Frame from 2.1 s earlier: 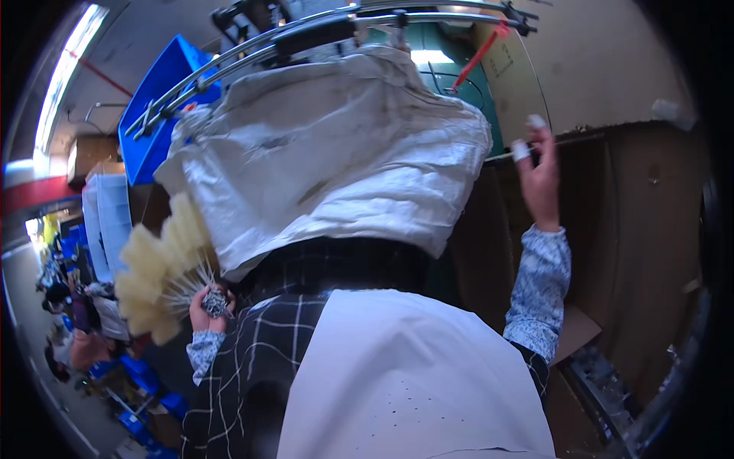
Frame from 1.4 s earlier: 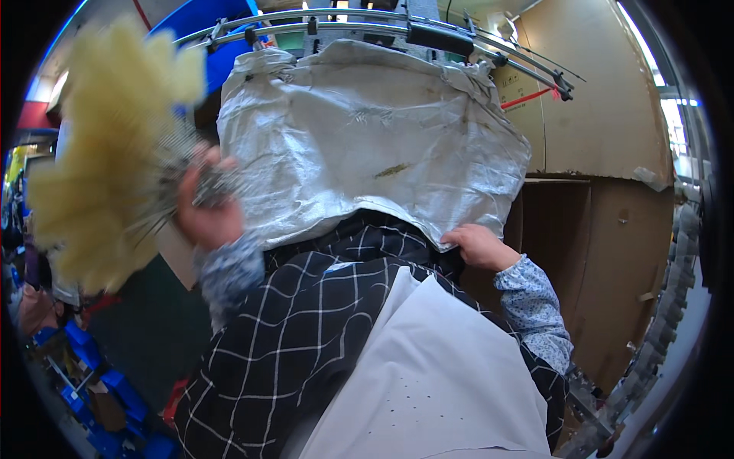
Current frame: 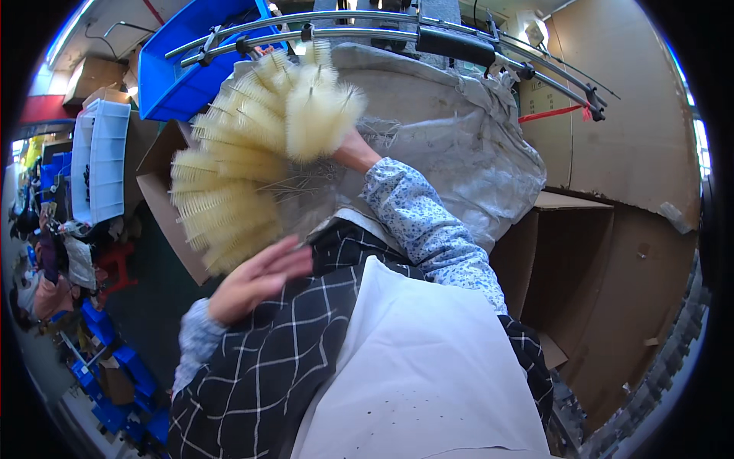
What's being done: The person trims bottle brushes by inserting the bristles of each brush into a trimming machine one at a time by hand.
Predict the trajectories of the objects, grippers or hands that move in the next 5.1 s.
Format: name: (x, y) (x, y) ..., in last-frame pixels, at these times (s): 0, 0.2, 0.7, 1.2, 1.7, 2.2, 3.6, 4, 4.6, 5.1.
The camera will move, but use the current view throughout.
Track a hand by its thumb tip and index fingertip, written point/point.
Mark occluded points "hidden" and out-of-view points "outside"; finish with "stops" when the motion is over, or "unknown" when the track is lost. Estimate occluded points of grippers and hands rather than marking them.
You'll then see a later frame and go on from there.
bunch of yellow bottle brushes: (252, 155) (248, 134) (257, 141) stops
yellow bottle brush: hidden hidden hidden hidden hidden hidden (315, 95) (421, 70) (449, 14) (444, 13)
dirty white cloth: (419, 143) (419, 143) (398, 155) (390, 166) (393, 157) (398, 134) stops
left hand: (280, 281)/(292, 240) (279, 248)/(321, 181) (302, 117)/(292, 101) (334, 75)/(343, 61) unknown
right hand: (304, 132)/(297, 110) (287, 129)/(295, 91) (522, 121)/(524, 120) (488, 123)/(488, 121) (491, 129)/(491, 127) (519, 125)/(526, 117) (311, 132)/(334, 90) (398, 94)/(413, 74) (476, 25)/(462, 12) (470, 21)/(455, 10)

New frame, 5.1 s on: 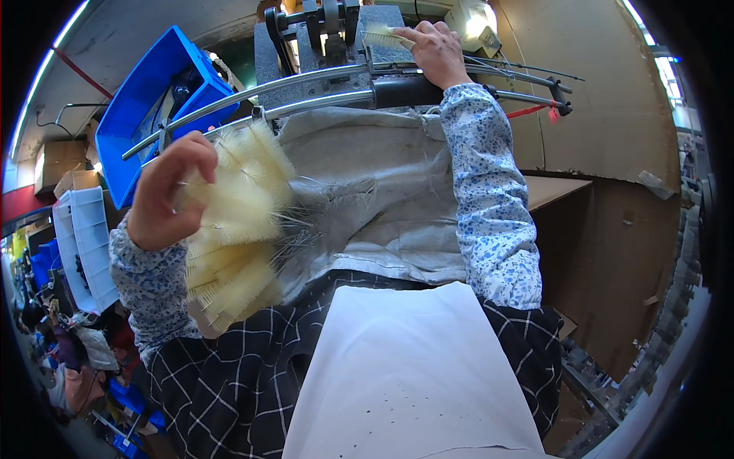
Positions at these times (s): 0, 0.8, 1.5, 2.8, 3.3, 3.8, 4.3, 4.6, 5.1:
yellow bottle brush: (384, 38) (397, 32) (372, 32) (401, 30) (434, 127) (386, 222) stops
yellow bottle brush: (229, 207) (224, 215) (217, 220) (208, 208) (270, 180) (377, 64) (387, 35) stops
yellow bottle brush: hidden hidden hidden hidden hidden hidden hidden (237, 171) (215, 178)
sliding carriage with black grip: (408, 91) (413, 91) (383, 94) (415, 88) (409, 93) stops
left hand: (200, 210)/(212, 179) (191, 223)/(198, 187) (190, 228)/(198, 189) (167, 214)/(169, 164) (224, 170)/(242, 131) (266, 190)/(267, 146) (250, 202)/(255, 181) (210, 181)/(215, 155) (171, 192)/(177, 152)
right hand: (413, 39)/(396, 31) (434, 48)/(441, 24) (416, 48)/(415, 31) (445, 40)/(444, 29) (492, 121)/(485, 95) (400, 95)/(392, 74) (413, 41)/(402, 30) stops

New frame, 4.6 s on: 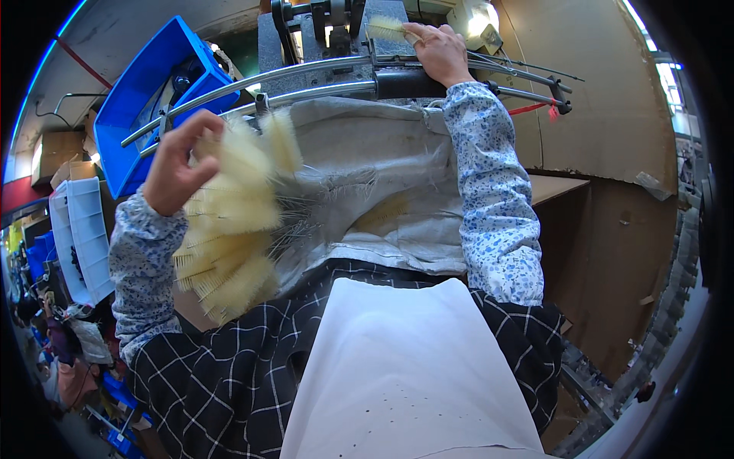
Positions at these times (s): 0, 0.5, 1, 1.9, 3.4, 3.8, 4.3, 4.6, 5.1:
yellow bottle brush: (389, 29) (390, 29) (386, 28) (391, 25) (402, 26) (405, 29) (460, 45) (467, 43) (259, 174)
yellow bottle brush: (239, 155) (217, 159) (218, 159) (221, 158) (219, 177) (219, 177) (220, 167) (220, 167) (304, 228)
left hand: (211, 164)/(217, 138) (171, 172)/(180, 132) unknown
right hand: (415, 36)/(404, 26) (417, 37)/(406, 26) (415, 34)/(401, 22) (433, 41)/(437, 25) (443, 42)/(443, 29) (464, 35)/(458, 31) (538, 76)/(533, 67) (541, 78)/(539, 70) (367, 186)/(352, 171)

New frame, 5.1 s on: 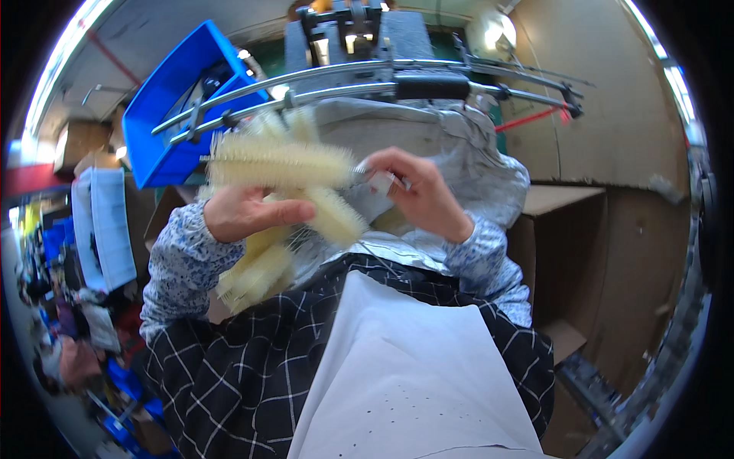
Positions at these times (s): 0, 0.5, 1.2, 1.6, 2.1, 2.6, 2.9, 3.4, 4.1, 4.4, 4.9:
yellow bottle brush: (281, 163) (198, 171) (187, 197) (68, 232) (256, 198) (260, 205) (265, 205) (164, 221) (79, 245) (122, 216) (127, 171)
yellow bottle brush: (321, 212) (252, 200) (252, 203) (303, 197) (410, 38) (404, 37) (406, 33) (413, 33) (343, 31) (338, 29) (417, 31)
yellow bottle brush: hidden hidden hidden hidden hidden hidden hidden (232, 194) (198, 212) (237, 200) (236, 178)
sliding carriage with black grip: (432, 87) (432, 87) (432, 87) (432, 87) (432, 87) (432, 87) (432, 87) (429, 87) (349, 89) (343, 90) (435, 86)
left hand: (307, 213)/(313, 179) (218, 182)/(234, 171) (194, 207)/(196, 184) (79, 243)/(88, 193) (228, 206)/(231, 180) (241, 221)/(242, 191) (235, 216)/(243, 194) (195, 203)/(183, 191) (124, 213)/(122, 204) (169, 195)/(160, 185) (164, 164)/(162, 159)
right hand: (383, 179)/(368, 164) (313, 237)/(321, 196) (304, 211)/(320, 157) (354, 196)/(336, 170) (437, 48)/(431, 37) (433, 46)/(425, 35) (430, 39)/(422, 23) (450, 48)/(452, 35) (387, 46)/(387, 34) (382, 45)/(382, 33) (462, 34)/(464, 28)

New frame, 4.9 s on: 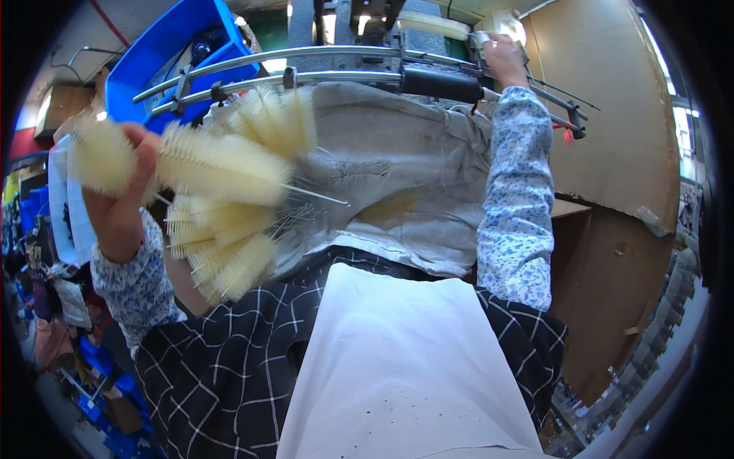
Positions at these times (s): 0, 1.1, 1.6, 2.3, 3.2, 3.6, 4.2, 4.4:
yellow bottle brush: (101, 155) (225, 150) (224, 150) (152, 151) (100, 181) (95, 194) (149, 115) (266, 152)
yellow bottle brush: (434, 25) (390, 142) stops
yellow bottle brush: (224, 166) (426, 21) (415, 25) (430, 24) (345, 11) (412, 20) (459, 115) (411, 207)
yellow bottle brush: hidden hidden hidden (237, 144) (230, 146) (216, 159) (277, 150) (350, 152)
sliding carriage with black grip: (442, 84) (435, 83) (435, 83) (437, 83) (337, 75) (416, 79) (447, 84) (447, 84)
left hand: (143, 147)/(142, 140) (213, 166)/(214, 137) (219, 163)/(215, 143) (177, 148)/(178, 139) (149, 145)/(145, 137) (146, 151)/(143, 142) (198, 130)/(198, 118) (276, 164)/(280, 132)
right hand: (480, 36)/(482, 30) (452, 46)/(438, 29) (443, 35)/(430, 24) (469, 48)/(478, 32) (390, 30)/(392, 19) (461, 45)/(460, 34) (522, 116)/(512, 99) (416, 173)/(392, 140)

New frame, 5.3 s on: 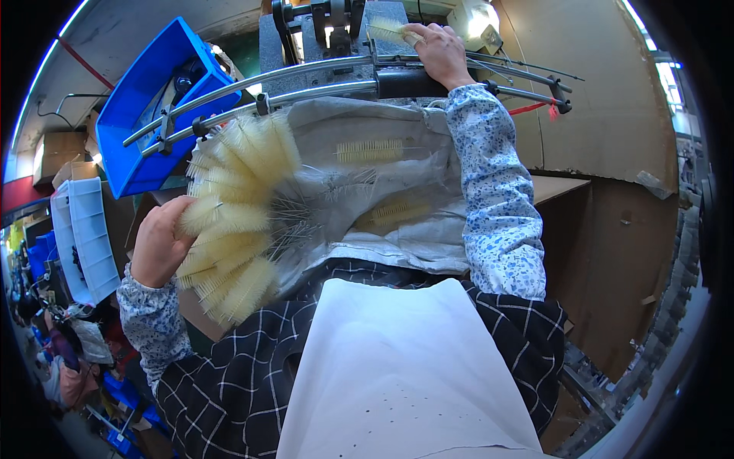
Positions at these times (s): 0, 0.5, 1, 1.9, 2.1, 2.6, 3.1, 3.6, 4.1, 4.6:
yellow bottle brush: (204, 213) (187, 208) (71, 265) (105, 256) (102, 250) (109, 171) (235, 199) (215, 180) (205, 174) (206, 177)
yellow bottle brush: (390, 31) (403, 26) (379, 26) (334, 24) (384, 24) (436, 38) (399, 204) stops
yellow bottle brush: hidden (230, 209) (180, 216) (218, 217) (207, 213) (225, 185) (298, 210) (389, 31) (387, 30) (401, 26)
sliding carriage with black grip: (413, 83) (413, 83) (392, 85) (340, 87) (394, 84) (415, 83) stops
left hand: (196, 230)/(195, 207) (194, 219)/(189, 200) (107, 228)/(103, 220) (150, 226)/(138, 215) (140, 224)/(131, 216) (153, 172)/(150, 163) (256, 187)/(251, 177) (199, 194)/(203, 170) (195, 193)/(196, 172) (205, 189)/(202, 174)
right hand: (415, 38)/(405, 28) (435, 30)/(438, 16) (425, 41)/(424, 25) (382, 40)/(378, 30) (426, 39)/(425, 26) (492, 57)/(484, 47) (315, 226)/(286, 214) (413, 40)/(402, 27) (410, 36)/(397, 25) (434, 40)/(442, 15)

